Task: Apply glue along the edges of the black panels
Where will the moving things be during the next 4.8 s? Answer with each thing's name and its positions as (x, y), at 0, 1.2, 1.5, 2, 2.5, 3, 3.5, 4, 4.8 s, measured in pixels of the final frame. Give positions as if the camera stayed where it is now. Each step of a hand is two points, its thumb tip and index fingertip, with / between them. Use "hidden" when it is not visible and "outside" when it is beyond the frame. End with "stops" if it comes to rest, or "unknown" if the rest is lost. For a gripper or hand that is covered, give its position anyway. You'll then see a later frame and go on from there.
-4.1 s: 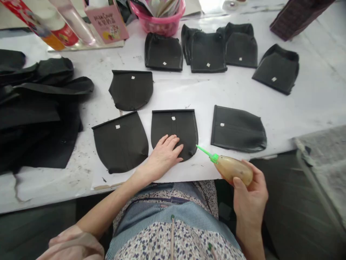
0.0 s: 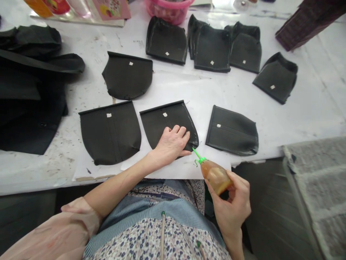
glue bottle with green nozzle: (214, 176) (209, 179) (208, 179) (203, 180) (199, 180) (196, 180) (193, 178) (192, 181) (195, 181)
left hand: (189, 152)/(188, 133) (184, 144)/(186, 132) (175, 151)/(178, 141) (178, 146)/(181, 137) (178, 145)/(182, 136) (169, 147)/(177, 142) stops
right hand: (207, 179)/(227, 171) (203, 185)/(222, 174) (202, 186)/(221, 175) (198, 186)/(216, 175) (194, 186)/(212, 174) (191, 187)/(208, 174) (187, 185)/(205, 173) stops

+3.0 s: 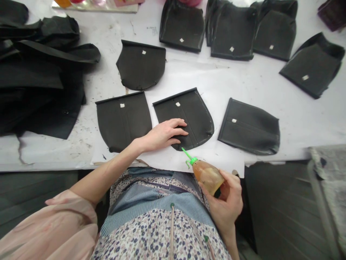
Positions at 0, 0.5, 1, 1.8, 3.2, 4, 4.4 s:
glue bottle with green nozzle: (207, 176) (203, 173) (202, 176) (205, 176) (213, 177) (236, 178) (232, 178)
black panel with white sticker: (184, 119) (184, 119) (184, 119) (184, 119) (189, 116) stops
left hand: (180, 140)/(188, 136) (180, 140)/(188, 136) (180, 139)/(187, 136) (181, 139)/(188, 136) (188, 138)/(192, 132) (189, 137)/(193, 131) (196, 135)/(196, 128)
right hand: (201, 182)/(220, 171) (197, 180)/(217, 169) (196, 182)/(216, 170) (199, 182)/(217, 170) (205, 182)/(224, 171) (243, 182)/(237, 169) (247, 180)/(231, 168)

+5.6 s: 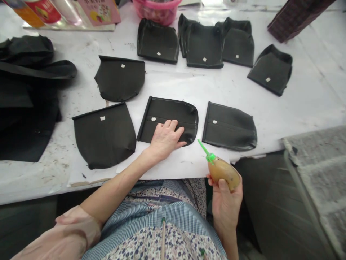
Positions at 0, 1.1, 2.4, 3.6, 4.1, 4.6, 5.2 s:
glue bottle with green nozzle: (223, 172) (205, 170) (206, 172) (186, 174) (174, 175) (182, 170) (211, 166)
black panel with white sticker: (169, 121) (168, 122) (169, 125) (169, 125) (169, 125) (168, 124) (175, 100)
left hand: (184, 141)/(181, 130) (184, 143)/(182, 130) (181, 140)/(182, 130) (163, 139)/(163, 129) (164, 138)/(163, 129) (165, 138)/(162, 128) (181, 110)/(176, 101)
right hand: (220, 175)/(228, 167) (202, 175)/(214, 166) (198, 178)/(216, 167) (180, 181)/(195, 167) (171, 183)/(182, 167) (177, 177)/(189, 161) (214, 167)/(212, 158)

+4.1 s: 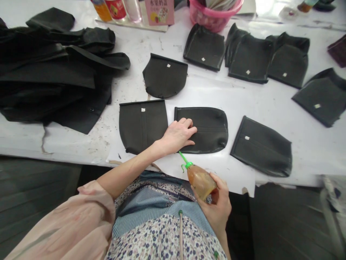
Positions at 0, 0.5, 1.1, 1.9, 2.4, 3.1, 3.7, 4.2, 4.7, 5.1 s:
glue bottle with green nozzle: (200, 181) (207, 178) (239, 183) (226, 168) (234, 168) (226, 146) (228, 154) (228, 160) (228, 169) (227, 176)
black panel with white sticker: (201, 130) (201, 129) (210, 108) (220, 104) stops
black panel with white sticker: (143, 126) (143, 126) (143, 126) (146, 130) (176, 143) (179, 142) stops
left hand: (193, 142)/(194, 132) (193, 141)/(193, 131) (214, 118)/(211, 108) (162, 120)/(158, 106) (195, 141)/(197, 124) unknown
right hand: (195, 187)/(210, 175) (202, 183)/(214, 171) (245, 185)/(240, 175) (229, 169)/(227, 163) (230, 169)/(242, 165) (219, 149)/(237, 142) (221, 159)/(238, 147) (221, 165)/(238, 154) (220, 174)/(238, 163) (220, 180)/(237, 169)

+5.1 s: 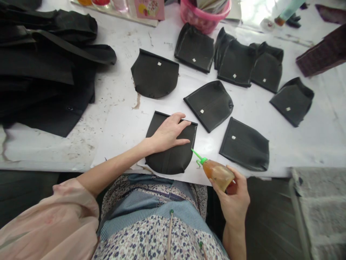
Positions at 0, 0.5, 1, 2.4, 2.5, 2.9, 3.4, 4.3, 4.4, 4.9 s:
glue bottle with green nozzle: (217, 174) (217, 180) (215, 188) (211, 195) (211, 195) (212, 194) (213, 196) (217, 187) (216, 187) (217, 192)
left hand: (187, 141)/(190, 126) (182, 168)/(181, 163) (182, 166)/(181, 163) (181, 165)/(181, 162) (181, 165)/(181, 162) (180, 165)/(181, 162) (182, 166)/(181, 161) (192, 155)/(188, 149) stops
right hand: (210, 178)/(225, 167) (210, 185)/(225, 172) (208, 194)/(224, 181) (206, 202)/(218, 186) (205, 200)/(217, 184) (207, 202)/(218, 185) (208, 203)/(220, 186) (210, 191)/(225, 180) (210, 192)/(224, 181) (209, 197)/(228, 185)

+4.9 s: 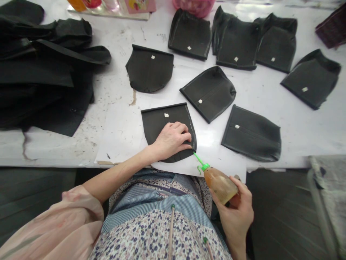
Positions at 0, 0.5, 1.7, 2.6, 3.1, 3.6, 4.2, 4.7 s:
glue bottle with green nozzle: (219, 184) (220, 183) (213, 184) (215, 184) (213, 185) (209, 185) stops
right hand: (211, 189)/(230, 177) (211, 187)/(232, 177) (205, 190)/(222, 176) (207, 189)/(224, 177) (206, 192)/(222, 177) (202, 190)/(218, 176) (202, 190)/(218, 175) (201, 189)/(217, 173)

